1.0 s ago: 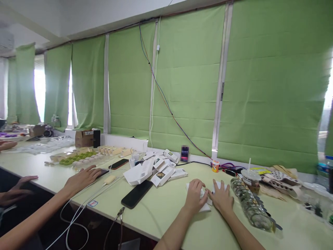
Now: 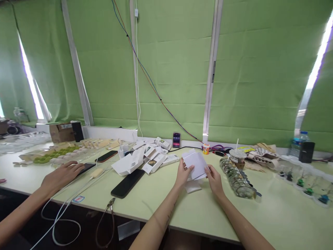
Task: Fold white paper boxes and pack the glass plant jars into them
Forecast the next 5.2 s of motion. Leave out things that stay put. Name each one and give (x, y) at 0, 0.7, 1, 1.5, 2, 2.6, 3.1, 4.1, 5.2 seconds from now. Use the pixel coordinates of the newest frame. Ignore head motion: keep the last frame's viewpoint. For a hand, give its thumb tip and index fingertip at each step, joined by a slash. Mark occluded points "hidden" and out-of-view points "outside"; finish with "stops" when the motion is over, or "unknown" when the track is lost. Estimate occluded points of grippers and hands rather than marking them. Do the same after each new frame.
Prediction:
left hand: (194, 165)/(188, 156) (189, 159)/(189, 162) (189, 161)/(187, 163) (187, 161)/(186, 163) (188, 161)/(186, 163) (187, 160)/(187, 162) (186, 159)/(187, 161) (191, 163)/(189, 162) (191, 163)/(191, 160)
right hand: (205, 168)/(204, 168) (206, 170)/(204, 175) (206, 170)/(205, 173) (204, 173)/(203, 172) (205, 171)/(205, 171) (203, 170)/(204, 169) (202, 172)/(200, 174) stops

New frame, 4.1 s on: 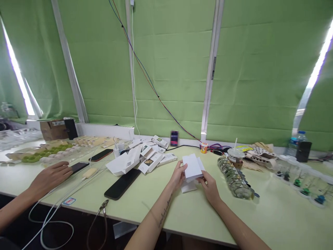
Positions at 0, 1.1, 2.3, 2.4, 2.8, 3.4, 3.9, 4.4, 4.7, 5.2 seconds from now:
left hand: (188, 164)/(186, 162) (189, 163)/(189, 160) (192, 166)/(188, 155) (192, 167)/(188, 155) (193, 169)/(188, 155) stops
right hand: (199, 178)/(196, 175) (200, 176)/(199, 173) (202, 173)/(200, 173) (202, 173)/(200, 173) (203, 173)/(200, 173) (204, 173)/(201, 174) (204, 173)/(201, 175) (206, 173)/(201, 176) (204, 173)/(201, 176) (207, 174)/(201, 176)

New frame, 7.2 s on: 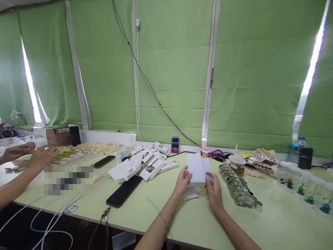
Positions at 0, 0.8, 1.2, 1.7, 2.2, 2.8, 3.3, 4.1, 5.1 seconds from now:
white paper box blank: (197, 169) (200, 171) (201, 169) (201, 169) (201, 169) (201, 172) (203, 173) stops
left hand: (193, 173)/(192, 166) (195, 174)/(195, 168) (194, 175)/(194, 169) (195, 176)/(194, 170) (195, 175)/(193, 170) (193, 173)/(196, 173) stops
right hand: (208, 178)/(206, 174) (209, 178)/(206, 177) (206, 179)/(205, 177) (205, 179)/(206, 176) (213, 178)/(219, 169) (208, 177)/(208, 180) (209, 178)/(209, 176) stops

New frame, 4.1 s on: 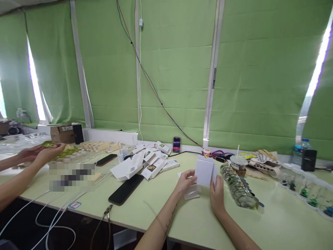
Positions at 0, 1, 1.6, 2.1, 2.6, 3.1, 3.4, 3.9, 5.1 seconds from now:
white paper box blank: (205, 172) (206, 172) (203, 173) (204, 173) (203, 176) (199, 179) stops
left hand: (198, 176)/(199, 173) (197, 177)/(198, 172) (197, 176)/(193, 171) (198, 179)/(195, 171) (192, 171)/(196, 174) (193, 170)/(194, 172) (192, 170)/(192, 171) (190, 169)/(191, 170) (190, 169)/(187, 164)
right hand: (212, 179)/(211, 179) (210, 182)/(211, 178) (207, 179)/(208, 175) (209, 180)/(209, 179) (210, 179)/(209, 176) (207, 179)/(208, 175) (206, 179)/(206, 174) (203, 182)/(204, 176) (206, 178)/(207, 177)

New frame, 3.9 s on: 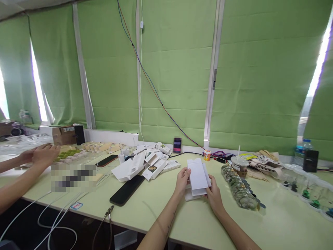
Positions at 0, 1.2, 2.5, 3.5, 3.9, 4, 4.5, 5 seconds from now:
left hand: (191, 169)/(192, 171) (191, 169)/(188, 165) (193, 171)/(192, 169) (199, 177)/(192, 165) (195, 174)/(189, 163) (196, 174)/(189, 163) (196, 175)/(191, 164) (197, 175)/(192, 167)
right hand: (204, 182)/(205, 176) (207, 179)/(208, 178) (208, 179)/(206, 178) (211, 178)/(210, 178) (212, 178)/(213, 172) (211, 178)/(211, 172) (211, 178)/(208, 171) (213, 178)/(206, 171)

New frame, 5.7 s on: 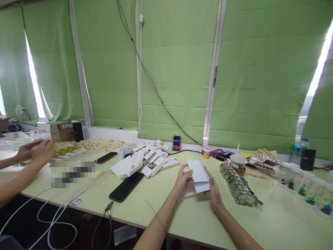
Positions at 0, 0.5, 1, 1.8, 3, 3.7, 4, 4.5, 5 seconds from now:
left hand: (194, 170)/(190, 166) (194, 171)/(189, 165) (194, 171)/(189, 164) (194, 171)/(189, 165) (198, 182)/(205, 175) (196, 181)/(203, 172) stops
right hand: (211, 176)/(204, 168) (210, 176)/(205, 167) (209, 175)/(205, 167) (207, 176)/(204, 168) (213, 174)/(204, 171) (213, 174)/(208, 168) (212, 174)/(208, 168) (212, 175)/(210, 170) (212, 177)/(211, 170)

